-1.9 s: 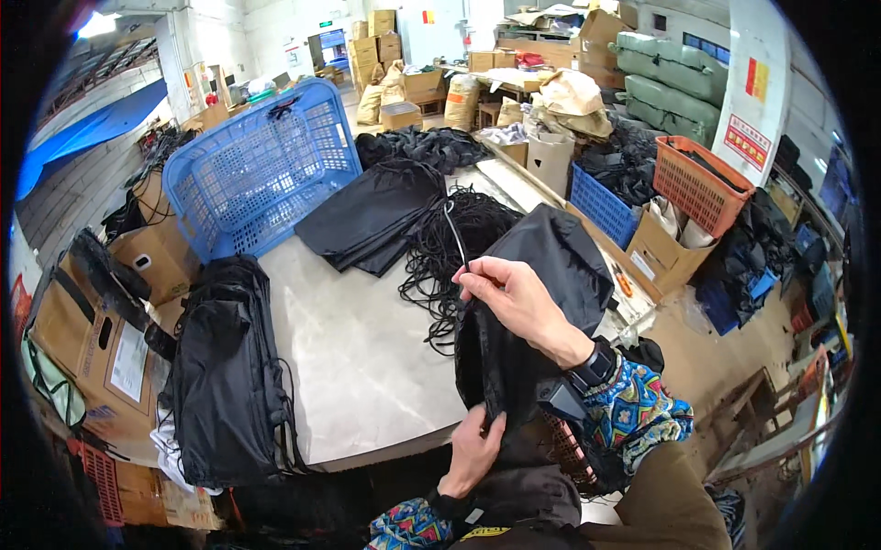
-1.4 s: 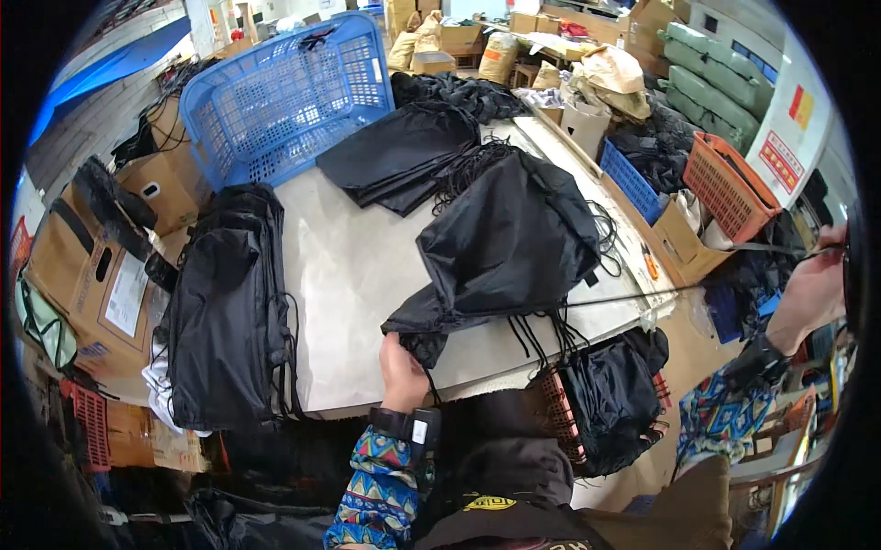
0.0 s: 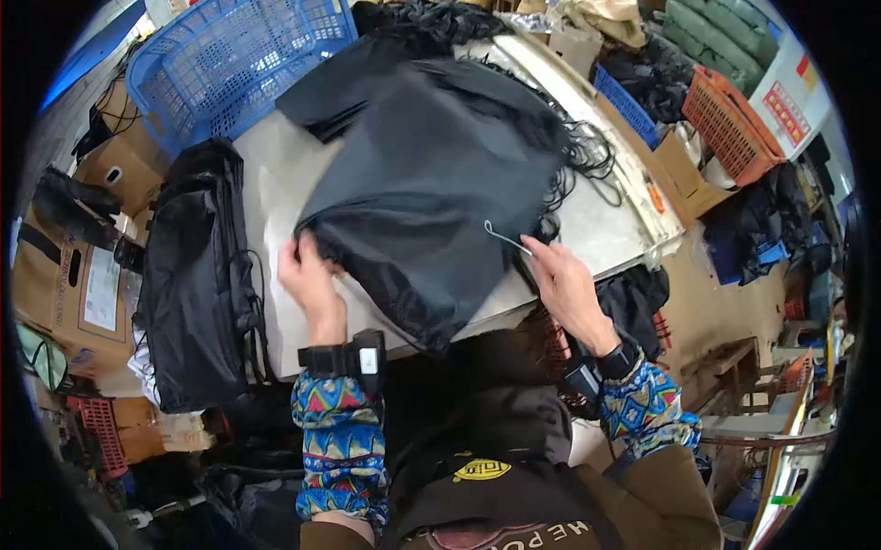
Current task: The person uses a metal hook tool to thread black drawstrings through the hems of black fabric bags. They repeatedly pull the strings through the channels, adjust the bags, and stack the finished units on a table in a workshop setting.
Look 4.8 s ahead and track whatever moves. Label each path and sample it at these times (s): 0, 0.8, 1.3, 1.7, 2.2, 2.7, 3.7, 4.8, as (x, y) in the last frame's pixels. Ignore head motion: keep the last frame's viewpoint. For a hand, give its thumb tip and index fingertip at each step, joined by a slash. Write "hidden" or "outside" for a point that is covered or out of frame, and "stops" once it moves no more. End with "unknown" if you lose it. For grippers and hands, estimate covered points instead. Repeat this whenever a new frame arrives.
black fabric bag: (429, 199) (350, 239) (209, 270) (210, 273) (192, 279) (194, 254) (188, 279) (188, 279)
metal hook tool: (509, 239) (441, 272) (505, 232) (521, 223) (459, 220) (395, 218) (462, 195) (563, 199)
left hand: (319, 230)/(323, 235) (293, 328)/(296, 333) (101, 292)/(101, 277) (157, 349)/(161, 355) (180, 233)/(169, 218) (219, 222)/(211, 205) (372, 251)/(377, 261) (495, 66)/(486, 57)
right hand: (532, 262)/(525, 243) (476, 279)/(472, 261) (500, 246)/(506, 220) (532, 234)/(535, 220) (490, 242)/(488, 228) (427, 216)/(420, 204) (481, 197)/(481, 190) (584, 221)/(588, 211)

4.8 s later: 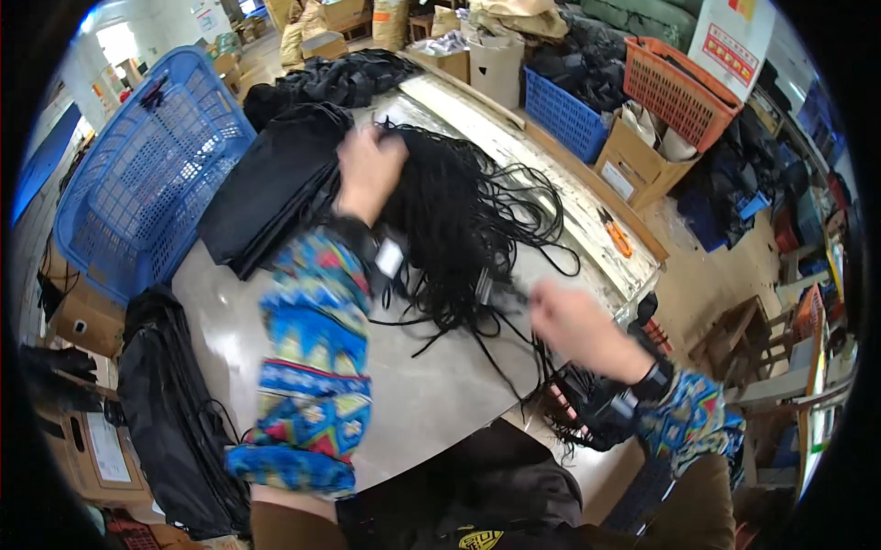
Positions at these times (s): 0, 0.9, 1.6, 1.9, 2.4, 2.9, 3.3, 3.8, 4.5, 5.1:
black fabric bag: (268, 179) (268, 179) (268, 179) (268, 179) (268, 179) (268, 179) (268, 179) (268, 179) (282, 178) (356, 342)
metal hook tool: (507, 291) (519, 435) (478, 436) (461, 435) (433, 433) (401, 482) (402, 488) (458, 495) (509, 391) (454, 383)
black drawstring: hidden (482, 388) (474, 430) (366, 454) (367, 481) (369, 487) (368, 487) (442, 451) (513, 394) (465, 390)
left hand: (392, 143)/(381, 134) (492, 454)/(487, 442) (381, 504)/(390, 495) (259, 502)/(269, 501) (318, 491)/(329, 479) (357, 492)/(367, 481) (361, 494)/(372, 482) (416, 408)/(425, 409) (235, 228)/(237, 227) (337, 453)/(335, 427)
right hand: (535, 314)/(540, 296) (506, 451)/(489, 439) (417, 496)/(400, 483) (513, 365)/(513, 376) (465, 472)/(447, 465) (445, 498)/(427, 489) (445, 499)/(427, 491) (471, 518)/(461, 515) (529, 390)/(525, 405) (480, 414)/(478, 400)

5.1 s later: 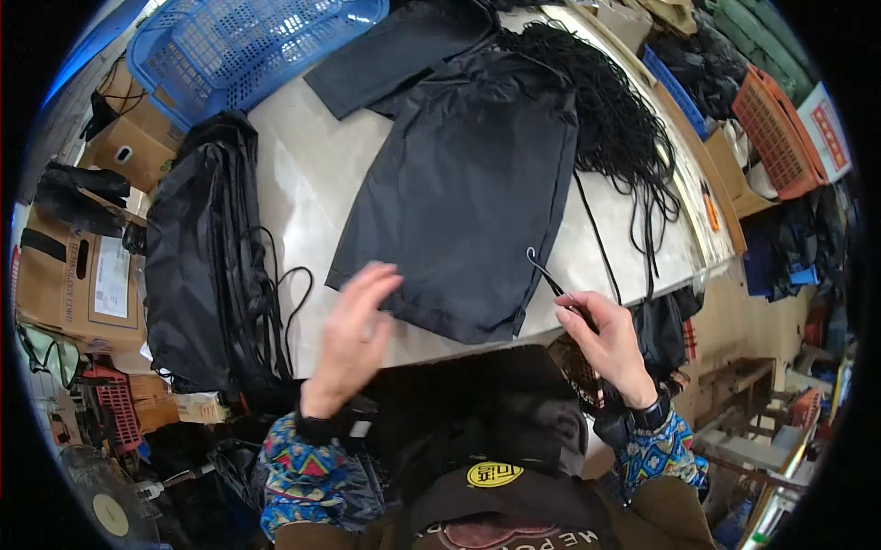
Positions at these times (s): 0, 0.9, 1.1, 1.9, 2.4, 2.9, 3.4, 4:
black fabric bag: (461, 199) (431, 200) (427, 197) (438, 205) (435, 210) (438, 199) (469, 204) (428, 207)
metal hook tool: (546, 275) (492, 302) (509, 315) (605, 400) (616, 395) (530, 337) hidden hidden
black drawstring: (555, 286) (499, 316) (508, 311) (492, 334) (493, 331) (526, 333) (561, 340) (274, 259)
left hand: (393, 319)/(406, 285) (471, 336)/(474, 331) (453, 325)/(456, 328) (454, 324)/(460, 337) (460, 328)/(466, 341) (479, 322)/(482, 339) (466, 300)/(470, 332) (445, 340)/(454, 328)
right hand: (563, 315)/(562, 302) (497, 333)/(494, 332) (521, 342)/(515, 338) (519, 368)/(509, 349) (514, 370)/(502, 341) (580, 356)/(567, 341) (580, 348)/(576, 337) (524, 348)/(518, 339)

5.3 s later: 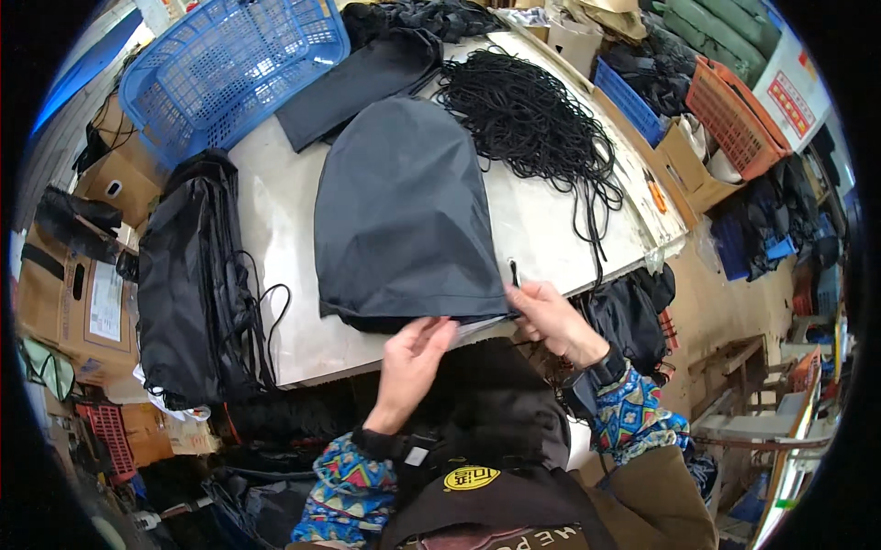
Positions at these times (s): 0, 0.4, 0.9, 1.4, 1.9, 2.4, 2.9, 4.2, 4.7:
black fabric bag: (406, 220) (397, 211) (402, 209) (409, 213) (409, 214) (376, 202) (432, 220) (515, 195) (354, 178)
metal hook tool: (515, 275) (476, 303) (478, 297) (462, 334) (461, 334) (375, 287) (302, 244) hidden hidden
black drawstring: (515, 278) (475, 301) (476, 290) (461, 334) (464, 333) (445, 326) (295, 249) (696, 292) (505, 252)
left hand: (445, 328)/(446, 319) (438, 311)/(443, 323) (436, 314)/(447, 315) (437, 305)/(442, 310) (437, 309)/(440, 320) (373, 295)/(388, 312) (453, 307)/(463, 334) (407, 268)/(412, 281) (265, 305)/(270, 309)
right hand: (506, 286)/(514, 309) (458, 318)/(457, 318) (477, 313)/(471, 300) (487, 353)/(480, 334) (480, 347)/(476, 335) (512, 347)/(506, 332) (503, 331)/(498, 327) unknown

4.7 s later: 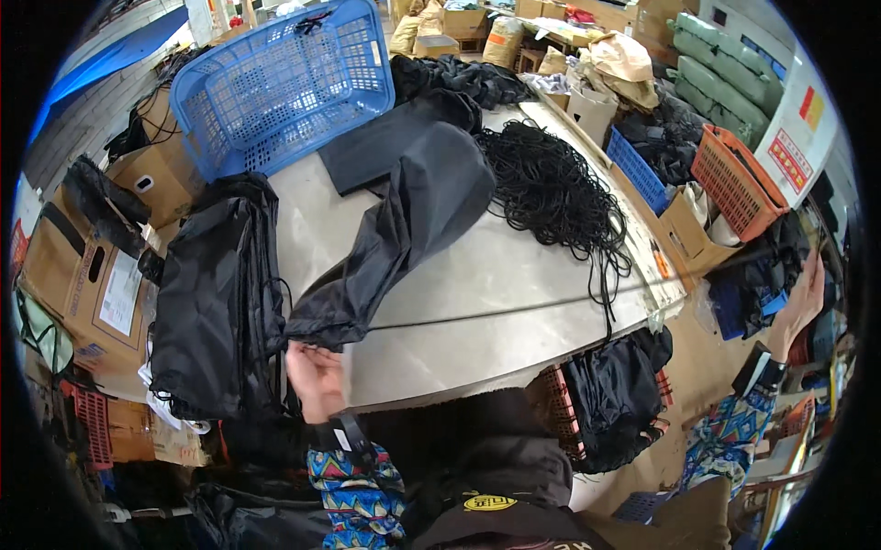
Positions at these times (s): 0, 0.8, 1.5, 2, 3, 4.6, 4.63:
black fabric bag: (399, 227) (508, 289) (521, 280) (548, 268) (497, 251) (529, 277) (527, 276)
metal hook tool: hidden (543, 330) (544, 346) (625, 359) (562, 323) (606, 345) (603, 345)
black drawstring: (523, 311) (385, 260) (356, 281) (356, 281) (368, 339) (389, 381) (389, 381)
black drawstring: hidden hidden (417, 236) (417, 236) (380, 299) (358, 202) (398, 143)
left hand: (296, 332)/(302, 336) (401, 317)/(429, 296) (462, 335)/(504, 334) (446, 292)/(455, 270) (350, 336)/(338, 314) (329, 107)/(330, 111) (333, 111)/(333, 113)
right hand: (811, 260)/(813, 248) (536, 362)/(547, 319) (525, 357)/(530, 322) (555, 366)/(549, 342) (578, 324)/(566, 311) (617, 352)/(607, 326) (615, 353)/(605, 326)

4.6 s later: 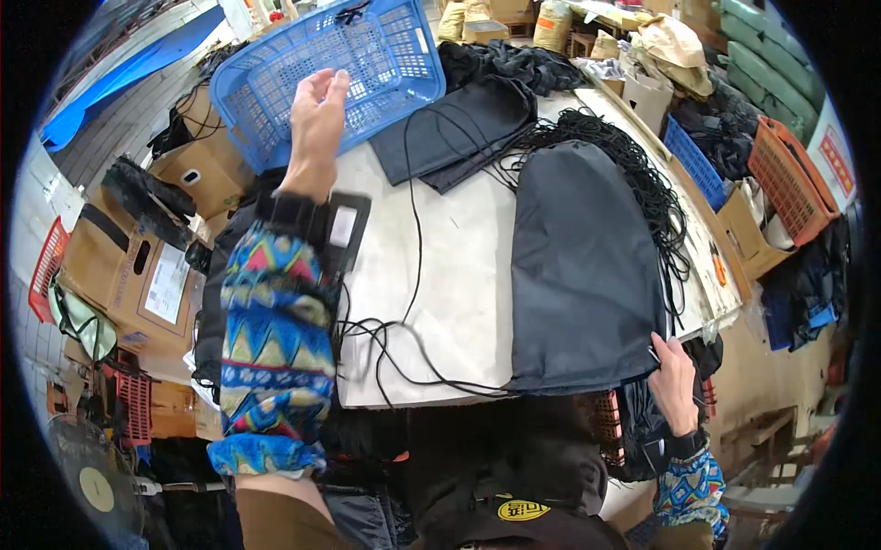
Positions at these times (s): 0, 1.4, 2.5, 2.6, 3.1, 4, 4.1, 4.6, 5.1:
black fabric bag: (582, 275) (553, 266) (531, 266) (505, 255) (443, 230) stops
metal hook tool: (655, 352) (554, 375) (652, 352) (673, 345) (683, 356) (636, 381) (614, 373) (519, 426) (521, 404)
black drawstring: (434, 381) (465, 351) (367, 328) stops
black drawstring: hidden hidden hidden hidden (605, 366) (423, 318) (451, 320) (558, 326) (564, 328)
left hand: (373, 105)/(375, 106) (367, 321)/(363, 304) (432, 304)/(419, 297) (425, 289)/(416, 258) (556, 386)/(558, 367) (225, 464)/(227, 463) (202, 500)/(206, 509) (505, 392)/(521, 382) (496, 402)/(505, 394)
right hand: (667, 361)/(659, 333) (533, 391)/(533, 395) (627, 357)/(628, 349) (645, 356)/(645, 355) (646, 368)/(645, 367) (616, 399)/(608, 398) (610, 397)/(598, 397) (531, 440)/(521, 437) (534, 418)/(519, 426)

